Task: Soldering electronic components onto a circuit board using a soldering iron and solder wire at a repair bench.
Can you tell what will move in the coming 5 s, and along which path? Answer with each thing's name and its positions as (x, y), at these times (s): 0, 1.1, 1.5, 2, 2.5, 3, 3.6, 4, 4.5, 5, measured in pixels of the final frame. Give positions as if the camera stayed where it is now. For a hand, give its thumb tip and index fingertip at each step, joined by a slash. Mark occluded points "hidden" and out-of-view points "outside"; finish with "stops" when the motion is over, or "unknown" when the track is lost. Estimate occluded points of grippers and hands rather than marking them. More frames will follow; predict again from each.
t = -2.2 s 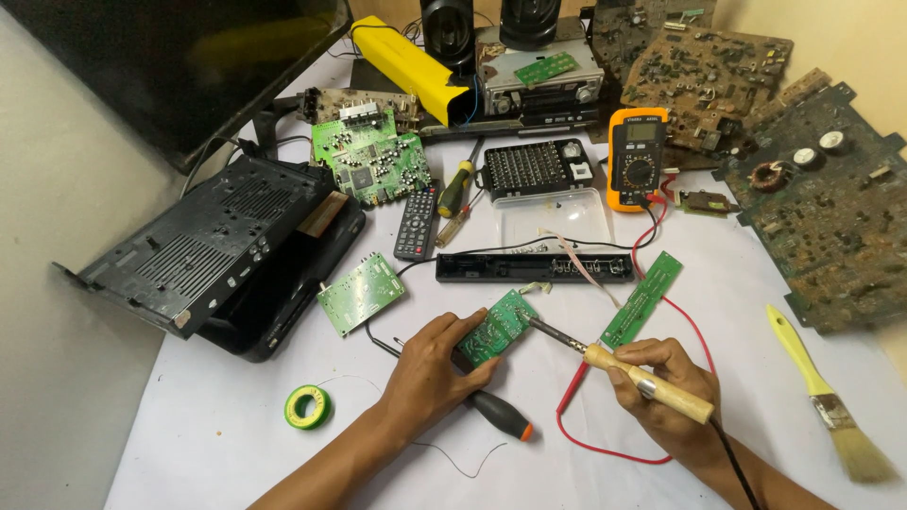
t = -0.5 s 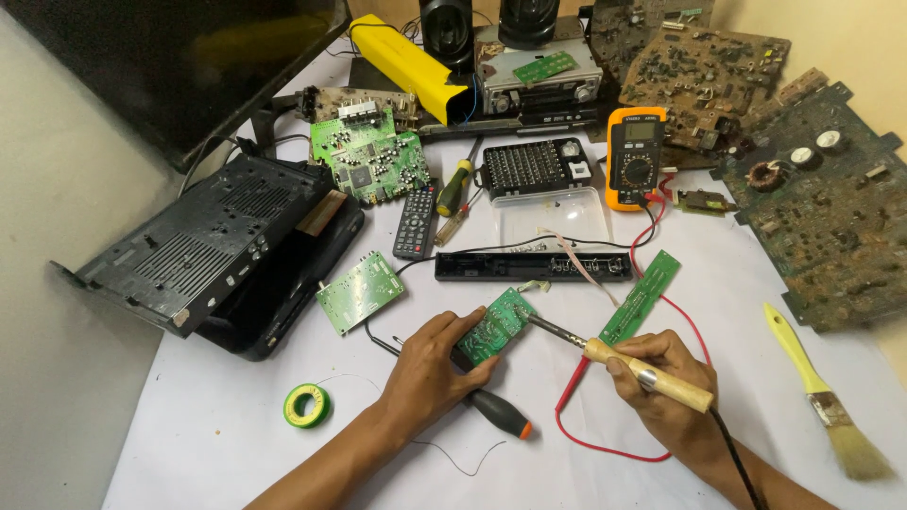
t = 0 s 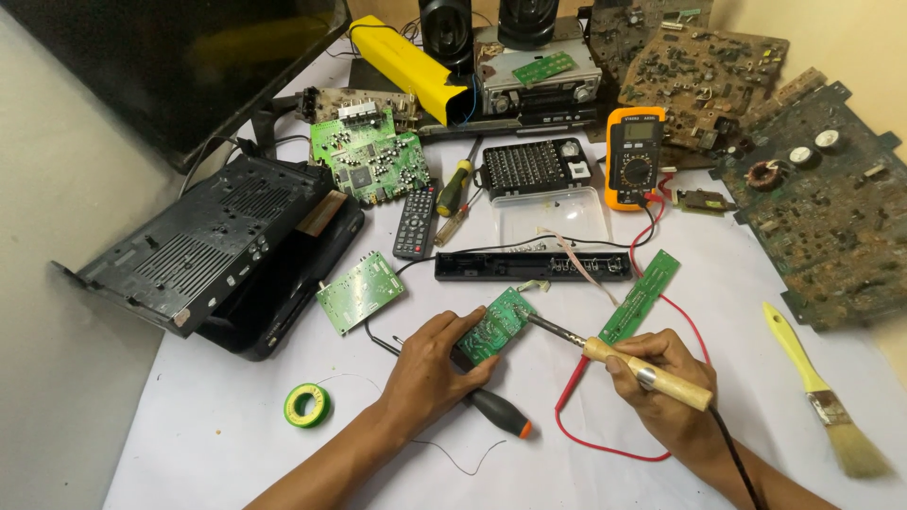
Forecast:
wooden-handled soldering iron: (619, 361) (623, 363) (621, 364) (620, 364) (618, 364) (621, 365) (620, 365) (624, 365) (621, 364) (696, 347)
small green circuit board with short connector wires: (493, 327) (494, 327) (494, 328) (493, 327) (494, 327) (494, 327) (493, 327) (493, 327) (493, 327) (490, 307)
left hand: (494, 359)/(481, 307) (495, 359)/(481, 308) (495, 360)/(482, 307) (495, 359)/(482, 308) (495, 360)/(482, 308) (495, 359)/(482, 307) (494, 360)/(481, 308) (494, 359)/(481, 308) (494, 358)/(481, 307) (477, 341)/(468, 290)
right hand: (611, 361)/(626, 353) (617, 364)/(630, 354) (612, 365)/(628, 354) (612, 366)/(628, 356) (611, 367)/(628, 356) (614, 368)/(628, 357) (614, 365)/(628, 356) (616, 365)/(631, 355) (614, 365)/(628, 356) (721, 356)/(734, 348)

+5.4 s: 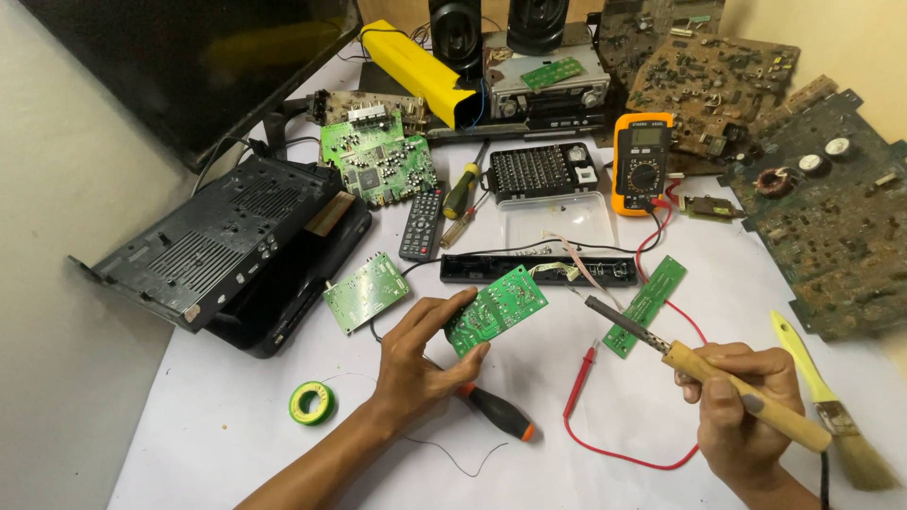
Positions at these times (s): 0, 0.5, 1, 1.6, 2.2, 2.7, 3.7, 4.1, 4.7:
wooden-handled soldering iron: (689, 361) (680, 364) (666, 350) (646, 316) (707, 265) (655, 331) (634, 358) stops
small green circuit board with short connector wires: (496, 310) (500, 315) (509, 332) (511, 337) (507, 327) (514, 335) stops
left hand: (482, 343)/(471, 292) (488, 345)/(476, 296) (493, 365)/(491, 316) (500, 371)/(495, 317) (491, 353)/(478, 305) (493, 364)/(480, 320) (498, 368)/(475, 328) stops
right hand: (718, 373)/(728, 367) (704, 377)/(717, 366) (698, 367)/(689, 349) (664, 310)/(669, 316) (727, 258)/(747, 264) (675, 327)/(688, 334) (634, 355)/(651, 355) stops

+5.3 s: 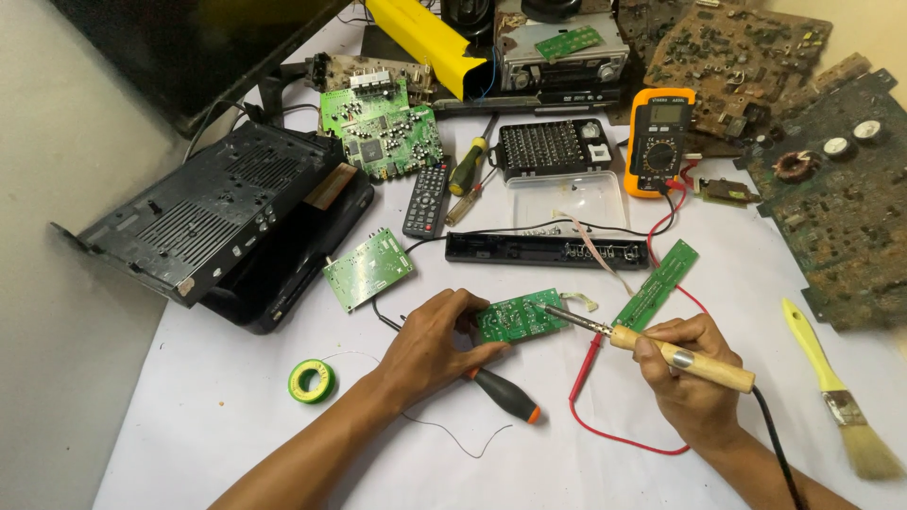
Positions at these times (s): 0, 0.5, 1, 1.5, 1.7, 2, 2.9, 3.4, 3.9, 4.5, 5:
wooden-handled soldering iron: (641, 343) (639, 343) (640, 343) (641, 341) (640, 340) (641, 339) (641, 336) (641, 336) (641, 335) (641, 334) (665, 328)
left hand: (505, 351)/(482, 311) (505, 351)/(482, 310) (505, 350)/(482, 309) (505, 350)/(482, 309) (504, 350)/(482, 310) (505, 349)/(483, 309) (505, 349)/(483, 309) (504, 349)/(482, 309) (505, 349)/(483, 308) (507, 350)/(483, 308) (458, 304)/(446, 289)
right hand: (641, 343)/(658, 340) (640, 342)/(662, 343) (641, 342)/(661, 341) (642, 339)/(661, 341) (642, 337)/(662, 341) (645, 335)/(662, 338) (645, 329)/(661, 339) (645, 328)/(660, 337) (645, 328)/(660, 338) (647, 329)/(658, 337) (686, 324)/(697, 331)

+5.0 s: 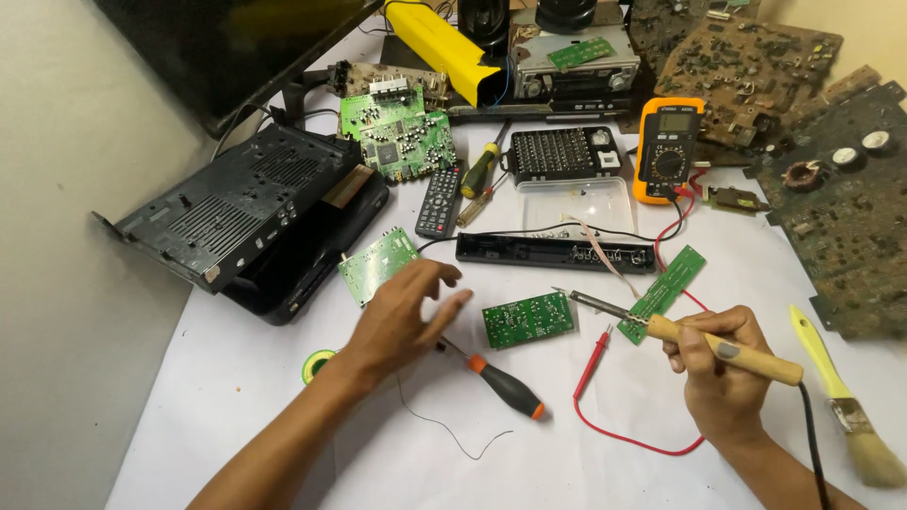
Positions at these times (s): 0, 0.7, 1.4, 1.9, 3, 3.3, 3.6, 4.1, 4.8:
wooden-handled soldering iron: (669, 330) (676, 329) (670, 328) (669, 328) (677, 317) (670, 317) (660, 328) (648, 347) (645, 347)
thin solder wire: (421, 417) (413, 414) (397, 400) (397, 384) (412, 311) stops
left hand: (467, 299)/(456, 285) (500, 446)/(487, 445) (467, 468)/(458, 451) (456, 400)/(460, 406) (500, 310)/(504, 298) (506, 314)/(508, 304) (503, 303)/(501, 294) (509, 304)/(509, 299) (512, 307)/(510, 300)
right hand: (690, 326)/(700, 334) (695, 328)/(704, 331) (689, 327)/(698, 328) (688, 329)/(698, 329) (699, 323)/(699, 321) (692, 324)/(693, 321) (674, 333)/(688, 330) (654, 348)/(670, 345) (651, 350)/(666, 344)

